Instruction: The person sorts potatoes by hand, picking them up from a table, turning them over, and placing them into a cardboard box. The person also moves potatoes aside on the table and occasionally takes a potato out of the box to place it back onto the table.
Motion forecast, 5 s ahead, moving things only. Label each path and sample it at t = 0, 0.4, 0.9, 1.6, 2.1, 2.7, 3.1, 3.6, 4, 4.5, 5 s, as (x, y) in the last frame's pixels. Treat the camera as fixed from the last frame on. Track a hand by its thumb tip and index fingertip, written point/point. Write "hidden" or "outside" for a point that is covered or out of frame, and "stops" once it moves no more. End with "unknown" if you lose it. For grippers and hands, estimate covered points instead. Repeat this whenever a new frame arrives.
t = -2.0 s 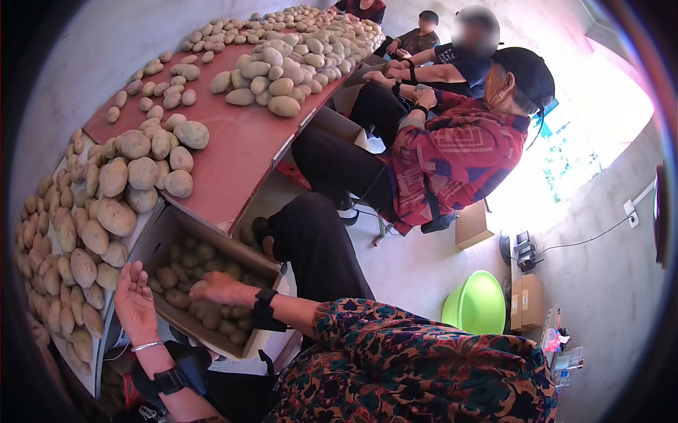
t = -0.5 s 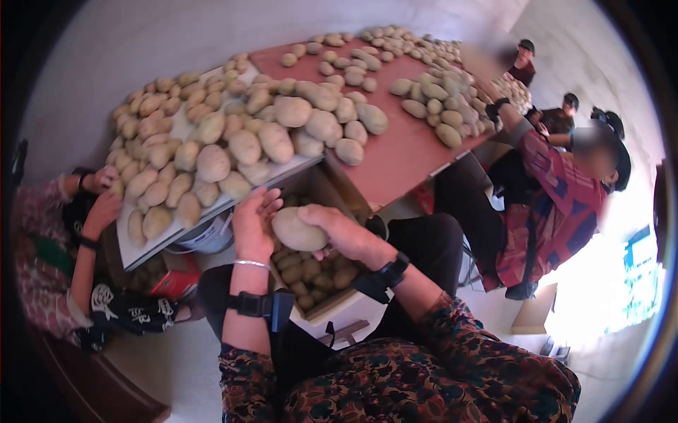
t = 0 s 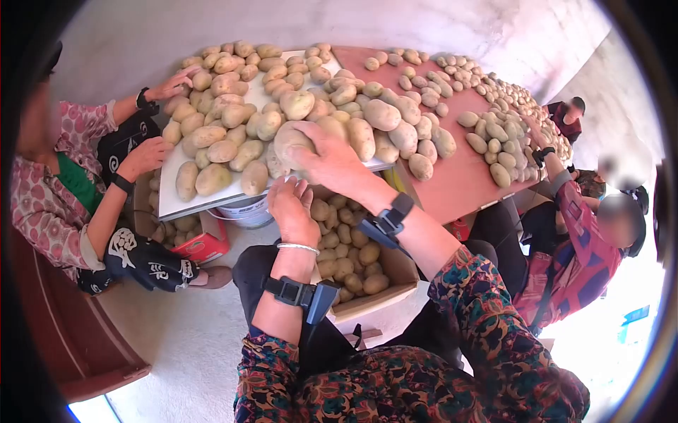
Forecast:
large round tan potato: (295, 144) (260, 148) stops
yellowish potatoes: hidden hidden hidden hidden hidden hidden hidden (344, 261) (359, 154) (387, 100) (345, 100)
left hand: (285, 181)/(283, 175) (279, 184)/(280, 180) (294, 177)/(293, 171) (304, 176)/(306, 168) (304, 176)/(307, 167) (304, 178)/(307, 169) (310, 174)/(313, 166) (305, 179)/(303, 171) stops
right hand: (295, 152)/(295, 126) (276, 168)/(261, 139) (366, 254)/(373, 252) (339, 277)/(341, 276) (335, 274)/(328, 268) (329, 262)/(327, 258) (316, 268)/(317, 268) (341, 252)/(340, 243) (364, 141)/(357, 121) (401, 78)/(393, 81) (356, 95)/(354, 84)

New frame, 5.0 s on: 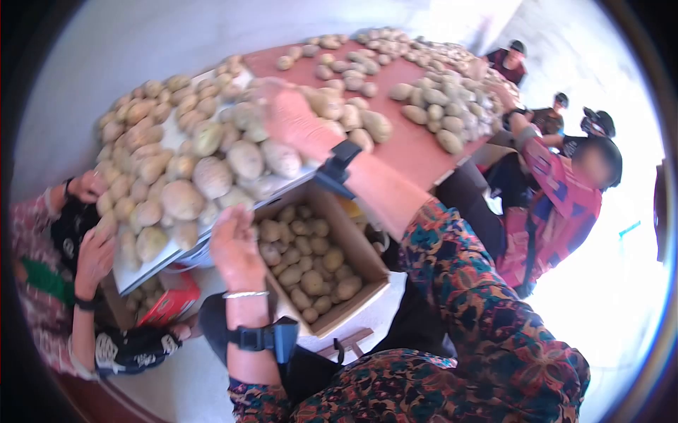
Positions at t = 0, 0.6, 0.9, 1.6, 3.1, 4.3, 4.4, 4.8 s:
left hand: (228, 216)/(228, 208) (243, 213)/(245, 203) (250, 210)/(253, 200) (243, 211)/(242, 202) (248, 208)/(247, 199) (303, 272)/(302, 268) (313, 280)/(312, 273) (318, 291)/(320, 274)
right hand: (259, 109)/(254, 97) (335, 267)/(334, 262) (332, 247)/(335, 243) (328, 261)/(330, 253) (288, 86)/(287, 70) (362, 169)/(356, 174) (385, 161)/(384, 173) (399, 146)/(391, 157)

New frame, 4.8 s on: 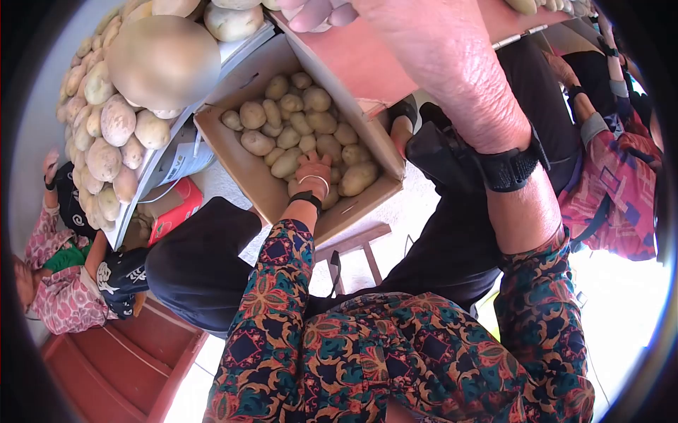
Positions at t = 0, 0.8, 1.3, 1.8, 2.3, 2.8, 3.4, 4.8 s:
large pale yellow potato: (316, 188) (305, 160) (172, 19) outside outside stops
pinkish oval potato: (171, 52) (171, 52) (171, 52) (171, 52) (163, 63) (155, 73) (179, 19) (185, 17)
left hand: (319, 183)/(323, 159) (273, 186)/(296, 119) (114, 59)/outside outside (185, 32)/(175, 10) (215, 83)/(159, 53) (180, 40)/outside (253, 95)/(251, 72)
right hand: outside outside outside outside (262, 63)/(266, 64) (250, 73)/(263, 72) (266, 69)/(274, 60) (279, 31)/(287, 28)

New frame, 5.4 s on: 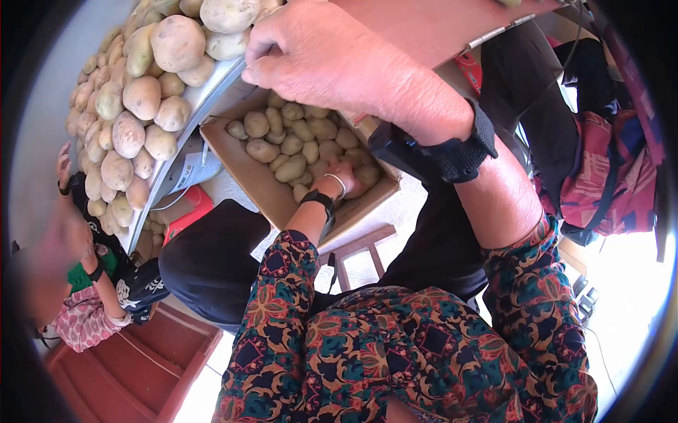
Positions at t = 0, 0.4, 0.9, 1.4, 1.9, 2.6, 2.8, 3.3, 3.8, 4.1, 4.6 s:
long mottled potato: hidden hidden (329, 163) (335, 151) (319, 164) outside outside outside outside outside outside
left hand: (363, 187)/(356, 169) (360, 184)/(353, 165) (333, 174)/(330, 174) (346, 169)/(329, 162) (309, 142)/(317, 161) (227, 83)/(236, 75) (227, 99)/(231, 91) (225, 112)/(229, 103) (247, 121)/(247, 112) (295, 139)/(289, 137) (345, 151)/(324, 152)
right hand: (270, 70)/(271, 68) (262, 64)/(270, 56) (250, 56)/(258, 48) (239, 67)/(247, 63) outside outside outside outside outside outside outside

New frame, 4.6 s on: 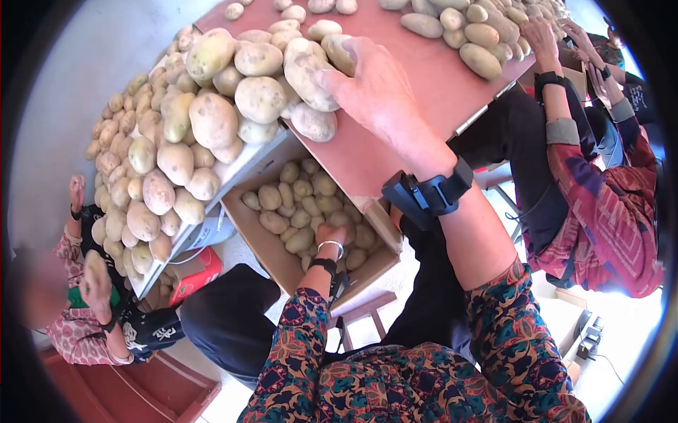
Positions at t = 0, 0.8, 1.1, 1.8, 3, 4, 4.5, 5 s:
long mottled potato: (312, 80) (310, 81) (307, 80) (335, 53) (339, 58) (331, 77) (312, 73) (259, 98)
large oblong pale potato: (339, 224) (239, 178) (130, 140) (213, 120) stops
left hand: (348, 227)/(330, 227) (211, 216)/(211, 157) (124, 143)/(112, 129) (174, 83)/(149, 88) (205, 186)/(182, 162) (221, 186)/(212, 162) (257, 185)/(257, 167) (253, 179)/(257, 166)
right hand: (321, 73)/(347, 42) (330, 49)/(327, 47) (322, 57)/(320, 52) (345, 47)/(342, 43) (340, 49)/(341, 43) (397, 7)/(377, 11) (327, 57)/(331, 49) (283, 96)/(294, 84)

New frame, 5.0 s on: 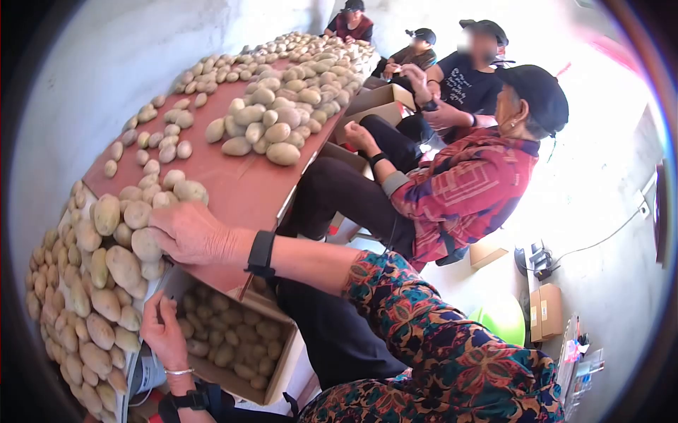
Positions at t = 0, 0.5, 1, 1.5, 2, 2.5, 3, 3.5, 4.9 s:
long mottled potato: (148, 243) (177, 223) stops
left hand: (162, 300)/(162, 292) (158, 295)/(160, 293) (155, 297)/(158, 300) (153, 299)/(156, 302) (155, 300)/(157, 305) (154, 301)/(157, 305) (154, 299)/(158, 302) (153, 299)/(156, 303) (185, 328)/(177, 317)
right hand: (160, 239)/(164, 230) (203, 220)/(205, 245) (279, 106)/(275, 125) (317, 93)/(307, 99) (299, 102)/(304, 106) (284, 109)/(286, 123) (254, 166)/(259, 167) (238, 280)/(246, 273) unknown

